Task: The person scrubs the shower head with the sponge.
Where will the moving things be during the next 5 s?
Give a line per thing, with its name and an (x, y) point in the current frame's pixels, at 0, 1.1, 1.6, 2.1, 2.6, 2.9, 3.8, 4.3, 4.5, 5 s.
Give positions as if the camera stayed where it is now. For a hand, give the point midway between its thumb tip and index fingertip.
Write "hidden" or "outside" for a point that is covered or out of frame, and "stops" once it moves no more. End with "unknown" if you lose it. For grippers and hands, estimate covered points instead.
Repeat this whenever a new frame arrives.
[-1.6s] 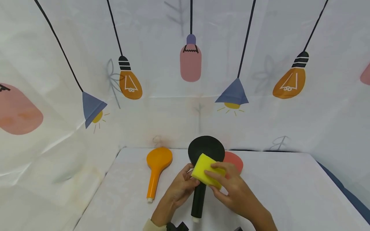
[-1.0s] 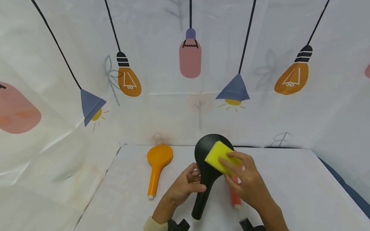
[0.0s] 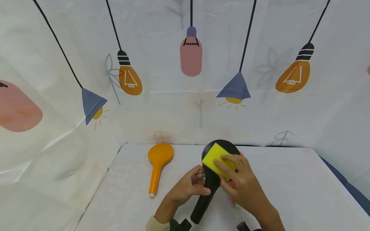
black shower head: (215, 171) (228, 179) (218, 173) (216, 166) (219, 167) (218, 166) (199, 157) (195, 157) (195, 159) (204, 164)
yellow sponge: (219, 161) (246, 149) (216, 163) (216, 165) (248, 149) (247, 148) (209, 164) (211, 193) (213, 202) (209, 175)
left hand: (212, 183) (219, 194) (215, 183) (214, 178) (214, 182) (213, 180) (196, 164) (187, 157) (186, 157) (194, 160)
right hand: (220, 172) (245, 156) (217, 174) (219, 175) (250, 157) (248, 154) (212, 175) (216, 205) (218, 212) (213, 186)

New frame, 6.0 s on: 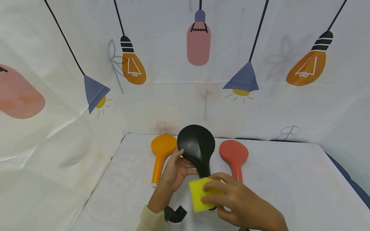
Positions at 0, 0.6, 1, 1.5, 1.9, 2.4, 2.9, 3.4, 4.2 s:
black shower head: (198, 153) (200, 154) (207, 158) (193, 149) (190, 147) (205, 150) (202, 147) (184, 145) (193, 147)
yellow sponge: (206, 194) (208, 195) (209, 180) (207, 201) (208, 194) (214, 158) (210, 164) (210, 194) (200, 179)
left hand: (189, 150) (190, 149) (199, 152) (183, 146) (185, 148) (197, 156) (195, 152) (179, 144) (184, 146)
right hand: (210, 208) (213, 208) (211, 193) (212, 212) (211, 205) (219, 172) (214, 178) (217, 206) (205, 192)

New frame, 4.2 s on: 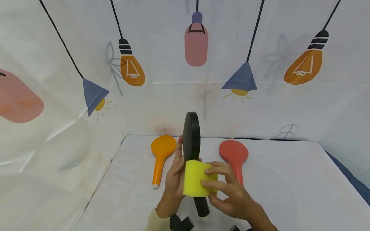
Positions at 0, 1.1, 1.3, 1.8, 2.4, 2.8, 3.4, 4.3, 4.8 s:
black shower head: (193, 148) (202, 156) (195, 153) (191, 150) (208, 164) (216, 171) (210, 164) (218, 174) (217, 172)
yellow sponge: (200, 179) (199, 180) (199, 188) (206, 198) (229, 153) (238, 147) (212, 162) (232, 147) (212, 162)
left hand: (184, 146) (197, 164) (192, 161) (191, 155) (208, 170) (214, 176) (208, 170) (216, 178) (216, 177)
right hand: (206, 192) (205, 193) (204, 201) (211, 208) (232, 163) (239, 157) (215, 173) (233, 157) (214, 173)

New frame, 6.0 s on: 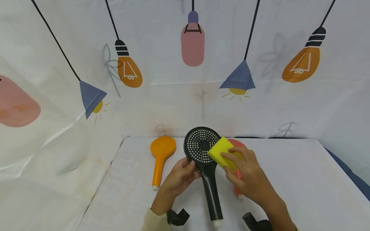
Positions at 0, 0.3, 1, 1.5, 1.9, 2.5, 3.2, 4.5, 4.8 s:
black shower head: (205, 158) (201, 156) (201, 157) (208, 160) (199, 155) (196, 152) (204, 154) (197, 154) (204, 158)
yellow sponge: (225, 155) (209, 165) (206, 191) (207, 179) (206, 200) (207, 173) (221, 150) (210, 160) (214, 157)
left hand: (201, 161) (191, 153) (192, 153) (197, 160) (188, 150) (192, 153) (198, 155) (199, 158) (205, 161)
right hand: (226, 164) (211, 177) (212, 204) (212, 190) (215, 211) (214, 184) (228, 163) (216, 175) (219, 168)

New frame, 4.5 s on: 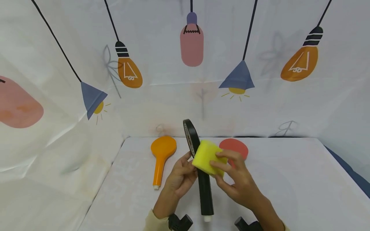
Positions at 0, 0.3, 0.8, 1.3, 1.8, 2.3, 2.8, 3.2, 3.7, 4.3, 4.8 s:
black shower head: (197, 153) (206, 158) (193, 148) (191, 148) (204, 155) (192, 148) (187, 153) (191, 154) (197, 156) (195, 156) (194, 157)
yellow sponge: (209, 158) (214, 155) (206, 183) (212, 181) (212, 157) (205, 186) (232, 175) (253, 167) (262, 167) (261, 172) (264, 172)
left hand: (199, 157) (205, 159) (192, 151) (193, 153) (201, 160) (189, 151) (187, 157) (188, 157) (193, 156) (192, 157) (190, 158)
right hand: (215, 173) (219, 167) (214, 195) (219, 192) (216, 169) (213, 199) (239, 184) (255, 174) (264, 174) (263, 179) (267, 180)

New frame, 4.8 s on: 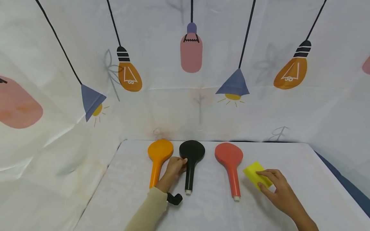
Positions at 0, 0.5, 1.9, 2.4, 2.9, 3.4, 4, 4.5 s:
yellow sponge: (258, 176) (260, 177) (261, 174) (241, 156) (224, 149) (211, 159) (244, 144) (225, 150)
red shower head: (230, 163) (230, 163) (228, 161) (213, 154) (209, 154) (208, 150) (221, 161) (216, 160)
left hand: (186, 162) (193, 162) (228, 169) (211, 165) (206, 166) (203, 165) (211, 177) (210, 175)
right hand: (261, 183) (263, 182) (264, 180) (245, 162) (228, 158) (213, 169) (246, 151) (227, 159)

